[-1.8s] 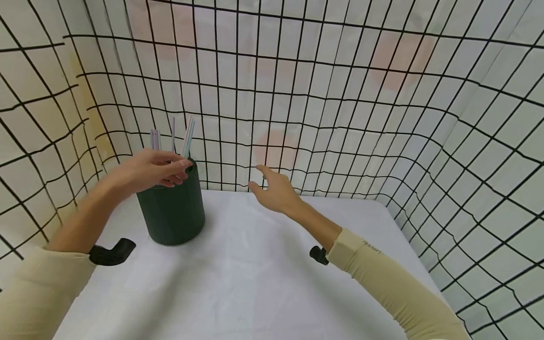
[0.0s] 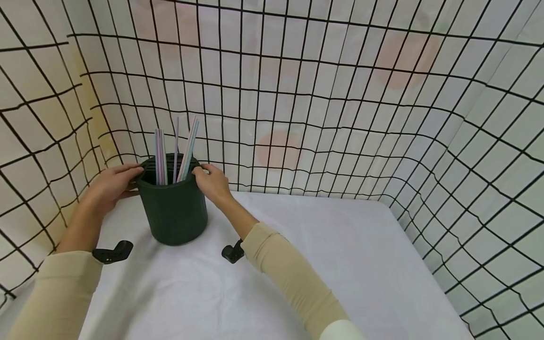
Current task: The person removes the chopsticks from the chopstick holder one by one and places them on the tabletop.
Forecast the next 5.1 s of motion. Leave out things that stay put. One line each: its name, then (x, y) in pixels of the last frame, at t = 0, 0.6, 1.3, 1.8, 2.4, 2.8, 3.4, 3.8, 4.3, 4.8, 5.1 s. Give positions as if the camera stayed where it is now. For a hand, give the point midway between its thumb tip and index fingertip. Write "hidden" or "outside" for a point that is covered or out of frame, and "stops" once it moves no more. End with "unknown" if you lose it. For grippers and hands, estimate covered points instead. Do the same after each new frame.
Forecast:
dark green chopstick holder: (173, 200) (174, 201) (198, 208) (236, 212) (272, 216) stops
light blue chopstick: (190, 151) (190, 151) (190, 151) (190, 151) (190, 151) (190, 151) (190, 151) (190, 151) (190, 151) (303, 173) (303, 172)
left hand: (148, 166) (149, 168) (176, 176) (217, 179) (253, 182) (255, 182) stops
right hand: (203, 166) (203, 167) (228, 176) (267, 182) (303, 187) (305, 187) (305, 187) (305, 186) (309, 175) (304, 177) (304, 177)

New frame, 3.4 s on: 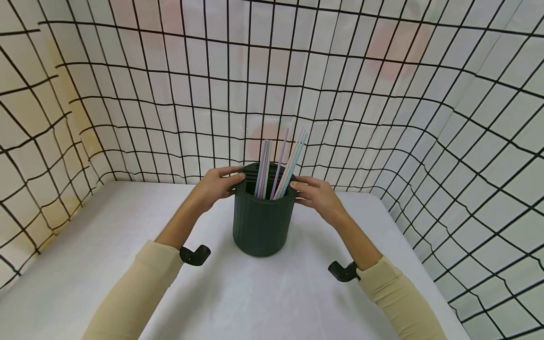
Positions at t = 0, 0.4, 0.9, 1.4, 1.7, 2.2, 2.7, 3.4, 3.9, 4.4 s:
light blue chopstick: (294, 167) (294, 167) (294, 167) (295, 167) (294, 166) (299, 156) (324, 128) (369, 170) (376, 214) (385, 238)
right hand: (296, 181) (296, 181) (300, 169) (295, 171) (295, 172) (300, 157) (331, 120) (374, 154) (376, 197) (384, 224)

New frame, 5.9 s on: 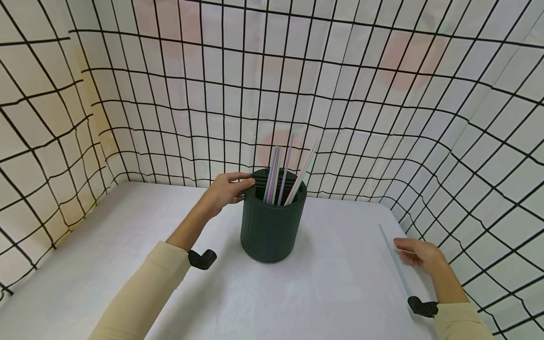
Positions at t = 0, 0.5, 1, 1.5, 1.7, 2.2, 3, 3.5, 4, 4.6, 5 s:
pale green chopstick: (303, 172) (303, 172) (303, 172) (303, 172) (303, 172) (305, 172) (348, 150) (373, 178) (385, 217) (390, 252) (391, 261)
right hand: (396, 240) (367, 196) (322, 175) (307, 179) (305, 180) (306, 177) (357, 131) (377, 159) (386, 199) (386, 236) (387, 245)

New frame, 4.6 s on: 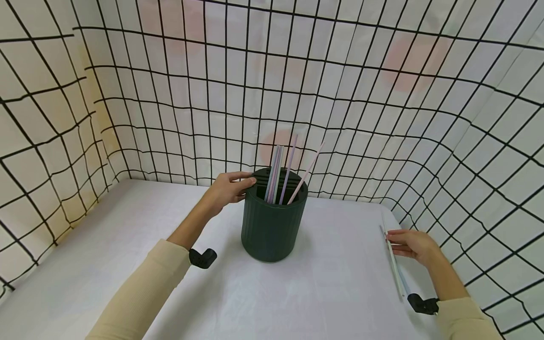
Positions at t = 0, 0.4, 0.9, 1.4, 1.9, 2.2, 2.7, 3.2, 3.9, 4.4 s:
pink chopstick: (306, 174) (306, 174) (306, 174) (306, 174) (306, 174) (306, 174) (306, 174) (305, 174) (313, 166) (337, 148)
right hand: (387, 237) (388, 246) (388, 248) (389, 245) (371, 209) (343, 189) (311, 176) (308, 177) (319, 161) (346, 138)

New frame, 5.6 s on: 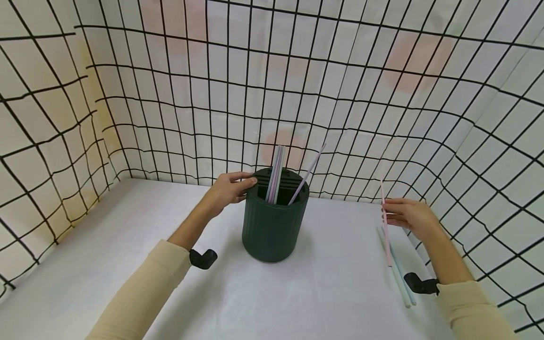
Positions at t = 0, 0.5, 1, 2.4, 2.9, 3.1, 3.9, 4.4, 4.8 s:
pink chopstick: (385, 222) (387, 249) (387, 262) stops
lavender chopstick: (308, 174) (308, 174) (308, 174) (308, 174) (308, 174) (308, 174) (308, 174) (309, 171) (330, 154)
right hand: (385, 203) (383, 232) (383, 243) (385, 240) (359, 202) (344, 189) (309, 177) (310, 174) (335, 147)

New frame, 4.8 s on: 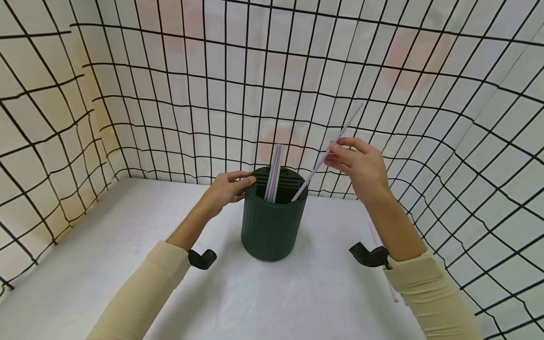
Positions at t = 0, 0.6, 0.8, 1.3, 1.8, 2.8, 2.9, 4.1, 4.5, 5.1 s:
lavender chopstick: (328, 152) (365, 168) (369, 186) (379, 223) (380, 249) (377, 260) stops
right hand: (334, 145) (372, 153) (376, 168) (378, 204) (375, 232) (375, 246) (375, 246) (317, 176) (288, 172) (280, 176)

